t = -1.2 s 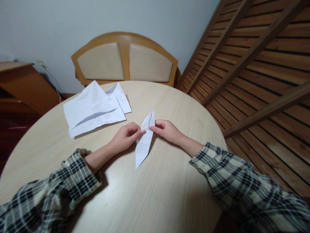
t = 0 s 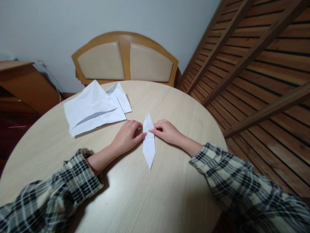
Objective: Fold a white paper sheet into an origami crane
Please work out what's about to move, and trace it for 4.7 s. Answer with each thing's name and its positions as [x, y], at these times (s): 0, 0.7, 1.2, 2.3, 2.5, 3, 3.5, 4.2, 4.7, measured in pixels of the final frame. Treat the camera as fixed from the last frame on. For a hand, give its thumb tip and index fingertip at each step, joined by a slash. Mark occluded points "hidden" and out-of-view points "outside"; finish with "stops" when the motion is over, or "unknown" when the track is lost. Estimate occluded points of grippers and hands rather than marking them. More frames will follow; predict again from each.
folded white origami paper: [149, 140] [149, 142] [149, 143] [150, 144] [150, 143] [149, 135] [148, 132] stops
left hand: [145, 133]/[142, 130] [145, 134]/[143, 128] [144, 135]/[147, 132] [142, 143]/[148, 135] [143, 142]/[147, 136] [146, 139]/[144, 139] [146, 135]/[146, 136] [146, 132]/[142, 137] [144, 134]/[145, 120]
right hand: [148, 130]/[157, 135] [149, 131]/[156, 135] [150, 132]/[152, 130] [152, 131]/[151, 132] [152, 131]/[151, 133] [152, 133]/[153, 136] [151, 130]/[155, 137] stops

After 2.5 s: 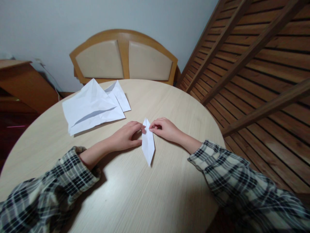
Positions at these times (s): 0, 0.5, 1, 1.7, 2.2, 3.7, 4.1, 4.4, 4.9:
folded white origami paper: [148, 141] [147, 133] [146, 130] stops
left hand: [141, 140]/[145, 134] [144, 137]/[142, 137] [144, 133]/[144, 134] [144, 130]/[140, 135] [142, 132]/[144, 118] [142, 132]/[148, 128] [142, 132]/[148, 128] [141, 133]/[145, 130] [142, 132]/[143, 124]
right hand: [150, 129]/[149, 131] [151, 132]/[151, 134] [149, 128]/[153, 135] [148, 129]/[156, 135] [147, 129]/[155, 134] [149, 131]/[149, 128] stops

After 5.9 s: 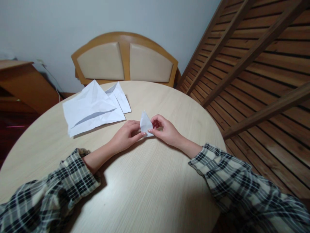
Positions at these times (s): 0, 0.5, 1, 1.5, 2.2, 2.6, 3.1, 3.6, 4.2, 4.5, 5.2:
folded white origami paper: [146, 126] [142, 122] [141, 120] [141, 121] [143, 121] [143, 124] [144, 124] stops
left hand: [146, 133]/[145, 134] [140, 127]/[141, 132] [139, 126]/[139, 131] [140, 127]/[141, 132] [141, 127]/[140, 129] [139, 128]/[138, 128] [145, 135]/[141, 130] [141, 130]/[143, 130] [142, 129]/[143, 131] [142, 129]/[143, 130] [142, 129]/[140, 126]
right hand: [149, 130]/[151, 125] [151, 125]/[150, 117] [149, 128]/[147, 120] [148, 131]/[147, 119] [148, 129]/[155, 109] [143, 134]/[145, 129] [146, 132]/[147, 130] [145, 132]/[146, 129] [146, 130]/[145, 126] [147, 129]/[147, 126] [146, 129]/[151, 124]

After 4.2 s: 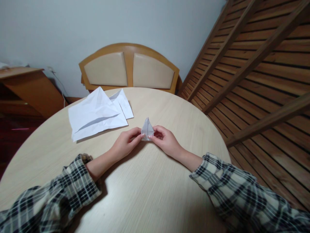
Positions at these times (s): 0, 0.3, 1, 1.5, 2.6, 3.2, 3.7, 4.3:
folded white origami paper: [147, 130] [147, 129] [147, 129] [148, 130] [147, 139] [149, 147] [150, 148] [153, 138]
left hand: [144, 135]/[145, 138] [144, 136]/[145, 137] [144, 136]/[142, 133] [144, 136]/[145, 126] [146, 137]/[141, 144] [147, 144]/[142, 150] [149, 146]/[145, 150] [150, 149]/[147, 149]
right hand: [148, 136]/[147, 132] [149, 136]/[149, 133] [148, 136]/[153, 131] [148, 138]/[148, 129] [147, 135]/[153, 142] [146, 137]/[151, 141] [151, 130]/[156, 142] [159, 122]/[161, 134]

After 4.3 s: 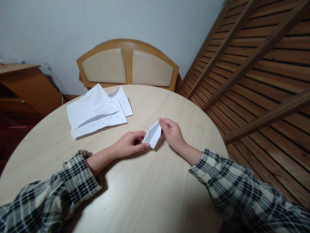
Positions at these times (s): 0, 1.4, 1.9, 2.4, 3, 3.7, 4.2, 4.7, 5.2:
folded white origami paper: [153, 135] [149, 126] [150, 129] [147, 125] [144, 127] stops
left hand: [150, 145]/[147, 145] [148, 135]/[144, 137] [149, 138]/[145, 139] [147, 133]/[143, 135] [143, 132]/[141, 133] [146, 133]/[143, 132] [144, 131]/[143, 132] [143, 131]/[143, 131] [140, 125]/[144, 129]
right hand: [158, 118]/[161, 130] [158, 124]/[153, 113] [156, 123]/[157, 122] [155, 128]/[155, 130] [147, 141]/[147, 144] [151, 135]/[144, 133] stops

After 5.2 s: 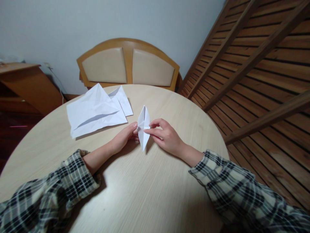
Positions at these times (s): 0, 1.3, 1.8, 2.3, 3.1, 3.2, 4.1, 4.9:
left hand: [139, 125]/[144, 129] [142, 128]/[143, 130] [143, 131]/[142, 135] [144, 132]/[142, 137] [145, 133]/[143, 138] [145, 134]/[145, 138] [142, 130]/[144, 122] [143, 131]/[143, 138]
right hand: [151, 134]/[143, 132] [154, 133]/[146, 128] [148, 127]/[150, 130] [145, 133]/[149, 136] [145, 133]/[149, 136] [145, 133]/[147, 135] [148, 130]/[150, 137] [146, 136]/[146, 132]

